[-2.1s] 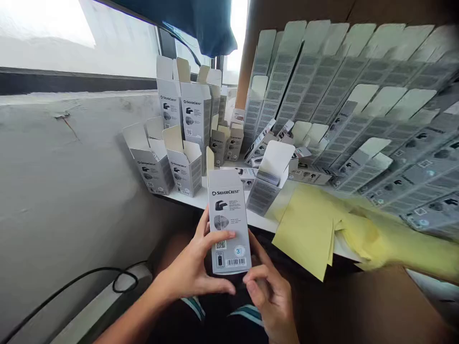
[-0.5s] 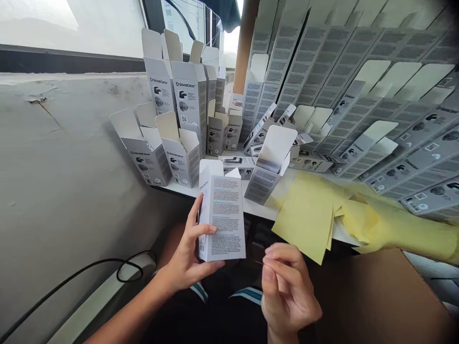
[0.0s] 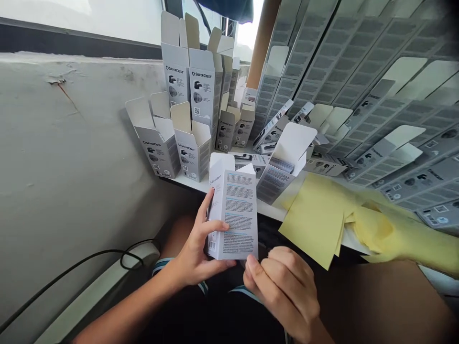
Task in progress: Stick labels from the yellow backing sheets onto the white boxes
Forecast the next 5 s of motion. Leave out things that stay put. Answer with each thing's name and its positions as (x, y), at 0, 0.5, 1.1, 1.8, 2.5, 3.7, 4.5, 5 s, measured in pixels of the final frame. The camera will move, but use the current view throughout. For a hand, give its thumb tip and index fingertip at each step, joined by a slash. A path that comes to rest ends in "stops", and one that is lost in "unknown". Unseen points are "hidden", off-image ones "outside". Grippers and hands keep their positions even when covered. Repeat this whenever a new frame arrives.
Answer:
white SilverCrest box with open flaps: (233, 212) (232, 211) (232, 212) (233, 215) (298, 227) (308, 130) stops
left hand: (235, 263)/(229, 229) (233, 260)/(227, 226) (233, 260)/(227, 229) (229, 260)/(229, 232) (250, 271)/(275, 282) (278, 191)/(273, 156) (278, 190)/(271, 159) (277, 189)/(270, 159)
right hand: (248, 261)/(243, 266) (244, 258)/(238, 259) (241, 261)/(234, 262) (246, 261)/(238, 257) (309, 259)/(281, 217) (299, 150)/(308, 131) (303, 224)/(304, 208) (280, 271)/(277, 263)

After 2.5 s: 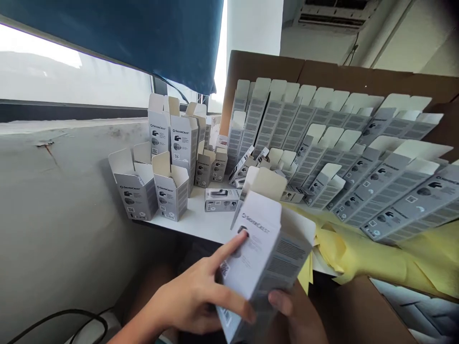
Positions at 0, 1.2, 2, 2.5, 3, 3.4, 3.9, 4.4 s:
white SilverCrest box with open flaps: (264, 260) (264, 173) (265, 170) (267, 171) (272, 166) (272, 168) (268, 168) (268, 169)
white SilverCrest box with raised lid: (252, 189) (246, 215) (249, 212) (248, 211) (249, 206) (250, 211) stops
left hand: (229, 318)/(248, 322) (251, 224)/(244, 193) (251, 223)/(243, 195) (251, 222)/(242, 194) (251, 225)/(243, 194) (252, 227)/(244, 196) stops
right hand: (273, 290)/(252, 251) (259, 190)/(264, 174) (271, 256)/(269, 240) (263, 315)/(260, 306) outside outside unknown

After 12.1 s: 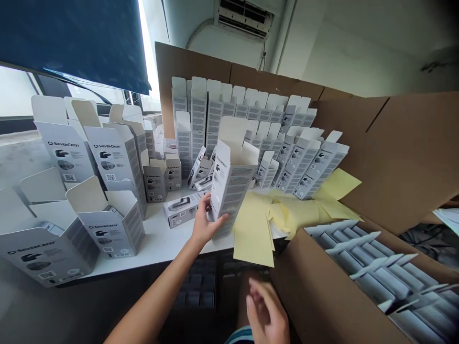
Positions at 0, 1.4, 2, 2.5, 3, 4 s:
white SilverCrest box with open flaps: (232, 174) (280, 157) (283, 154) (286, 150) (265, 147) (260, 150)
white SilverCrest box with raised lid: (222, 218) (269, 185) (272, 185) (269, 179) (258, 176) (253, 176)
small white SilverCrest box: hidden (244, 180) (250, 181) (245, 174) (244, 173) (197, 209)
left hand: (227, 214)/(213, 195) (241, 209)/(244, 199) (248, 180)/(245, 176) (243, 177)/(241, 172) (245, 186)/(242, 168) (200, 217)/(186, 197)
right hand: (249, 281)/(251, 264) (271, 177)/(285, 168) (273, 175)/(284, 168) (271, 171)/(284, 166) (255, 168)/(269, 162) (253, 260)/(242, 241)

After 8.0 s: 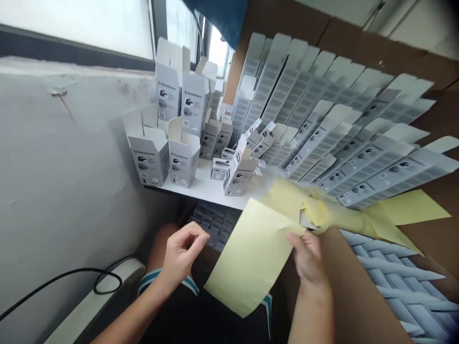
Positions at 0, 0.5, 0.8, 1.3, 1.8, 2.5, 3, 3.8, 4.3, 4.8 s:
small white SilverCrest box: (240, 172) (240, 172) (240, 172) (240, 172) (241, 172) (245, 202) (245, 202) (242, 199) (240, 198) (238, 200)
yellow label backing sheet: (252, 256) (284, 210) (279, 215) (281, 212) stops
left hand: (207, 234)/(208, 244) (235, 246)/(231, 257) (236, 227)/(233, 236) (254, 221)/(253, 226) (247, 189)/(228, 160) (234, 208)/(225, 185) (253, 237)/(251, 208) (251, 232)/(245, 204) stops
right hand: (286, 230)/(282, 229) (302, 178)/(308, 173) (291, 180)/(291, 176) (260, 223)/(257, 227) (275, 221)/(273, 227) (261, 229)/(261, 235) (277, 228)/(277, 232) (260, 229)/(260, 234) (254, 230)/(252, 232) (258, 229)/(255, 226)

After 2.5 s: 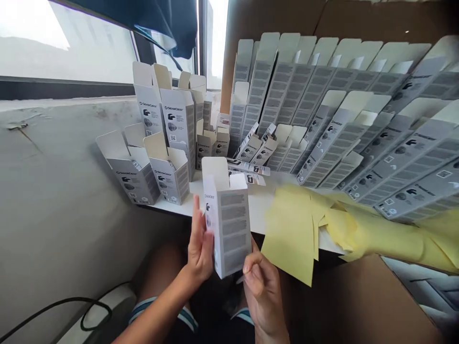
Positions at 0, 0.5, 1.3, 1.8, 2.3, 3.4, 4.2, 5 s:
small white SilverCrest box: (229, 226) (230, 226) (226, 222) (223, 221) (222, 223) (259, 209) (297, 158) (296, 156)
left hand: (209, 237)/(198, 208) (235, 277)/(231, 236) (231, 272)/(222, 231) (231, 269)/(220, 227) (230, 268)/(220, 230) (251, 236)/(268, 230) (240, 216)/(239, 206) (240, 215)/(240, 206)
right hand: (245, 268)/(246, 276) (266, 267)/(265, 273) (243, 268)/(237, 278) (237, 268)/(229, 274) (239, 267)/(232, 265) (271, 246)/(295, 202) (287, 168)/(307, 163) (285, 169)/(302, 162)

